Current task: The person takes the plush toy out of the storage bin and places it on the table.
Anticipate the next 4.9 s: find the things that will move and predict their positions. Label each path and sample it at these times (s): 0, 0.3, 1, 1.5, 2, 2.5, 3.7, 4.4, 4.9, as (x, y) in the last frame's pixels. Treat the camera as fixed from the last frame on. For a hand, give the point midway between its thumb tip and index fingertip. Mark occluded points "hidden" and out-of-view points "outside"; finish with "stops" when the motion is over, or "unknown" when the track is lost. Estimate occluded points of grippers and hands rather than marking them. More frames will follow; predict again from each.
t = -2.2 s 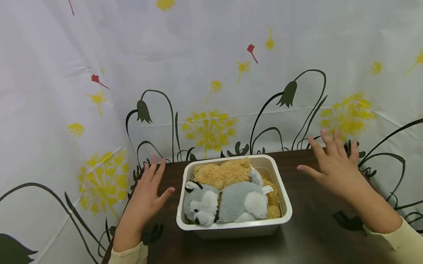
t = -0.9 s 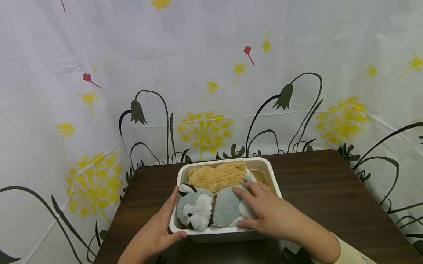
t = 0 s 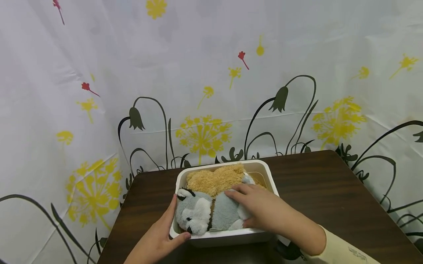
gray and white husky plush: (217, 210) (216, 210) (216, 211) (218, 210) (229, 196) (269, 146) (324, 128) (331, 145) (329, 150)
right hand: (224, 207) (224, 207) (228, 207) (234, 208) (242, 197) (277, 160) (317, 139) (325, 156) (324, 162)

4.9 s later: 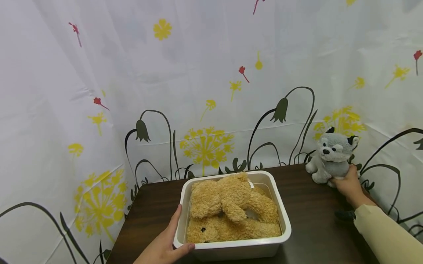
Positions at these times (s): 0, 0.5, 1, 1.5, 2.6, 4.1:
right hand: (327, 171) (327, 169) (327, 170) (337, 171) (278, 135) (205, 191)

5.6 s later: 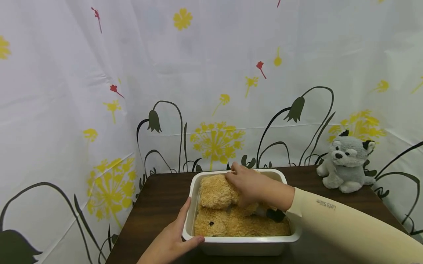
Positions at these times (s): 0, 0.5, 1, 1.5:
larger golden brown teddy bear: (233, 192) (233, 191) (234, 185) (255, 162)
right hand: (224, 190) (224, 188) (229, 179) (255, 159)

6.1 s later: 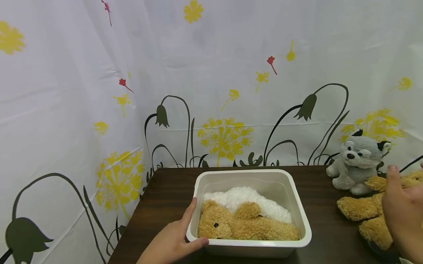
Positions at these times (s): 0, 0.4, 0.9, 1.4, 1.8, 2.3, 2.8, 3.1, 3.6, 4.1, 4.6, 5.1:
smaller golden brown teddy bear: (245, 225) (245, 225) (245, 225) (237, 238) (235, 236) (235, 237) (235, 236) (234, 233) (237, 219) (242, 197) (274, 137) (304, 118)
left hand: (193, 214) (191, 218) (189, 223) stops
right hand: (394, 159) (305, 123) (215, 169) (205, 218) (217, 235) (221, 237) (217, 231) (215, 229) (221, 212) (231, 184) (268, 131) (298, 112)

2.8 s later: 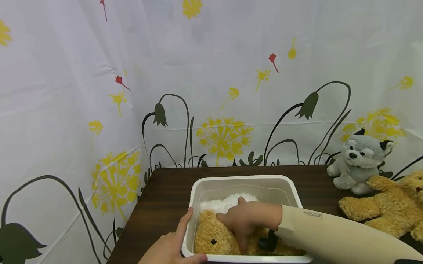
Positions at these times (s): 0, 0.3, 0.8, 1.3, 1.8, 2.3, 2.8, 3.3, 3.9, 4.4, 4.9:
smaller golden brown teddy bear: (237, 239) (236, 236) (240, 222) (246, 200) (278, 137) (307, 117) (301, 143) (301, 152) (304, 150) (302, 158) (297, 160)
right hand: (218, 233) (216, 232) (223, 214) (232, 186) (271, 131) (301, 111) (298, 136) (300, 149) (299, 148) (296, 163) (297, 162)

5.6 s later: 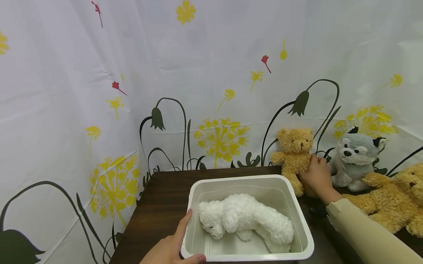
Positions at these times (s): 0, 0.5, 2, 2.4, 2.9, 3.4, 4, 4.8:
white teddy bear: (245, 217) (245, 217) (235, 219) (236, 221) (236, 221) (235, 211) (252, 145) (275, 136)
white plastic storage bin: (246, 219) (246, 220) (246, 219) (246, 220) (247, 220) (246, 220) (231, 219) (207, 212)
left hand: (189, 227) (188, 227) (189, 227) (189, 228) (189, 228) (189, 228) (177, 224) (157, 214)
right hand: (296, 162) (296, 144) (225, 219) (230, 220) (232, 217) (229, 201) (249, 144) (274, 133)

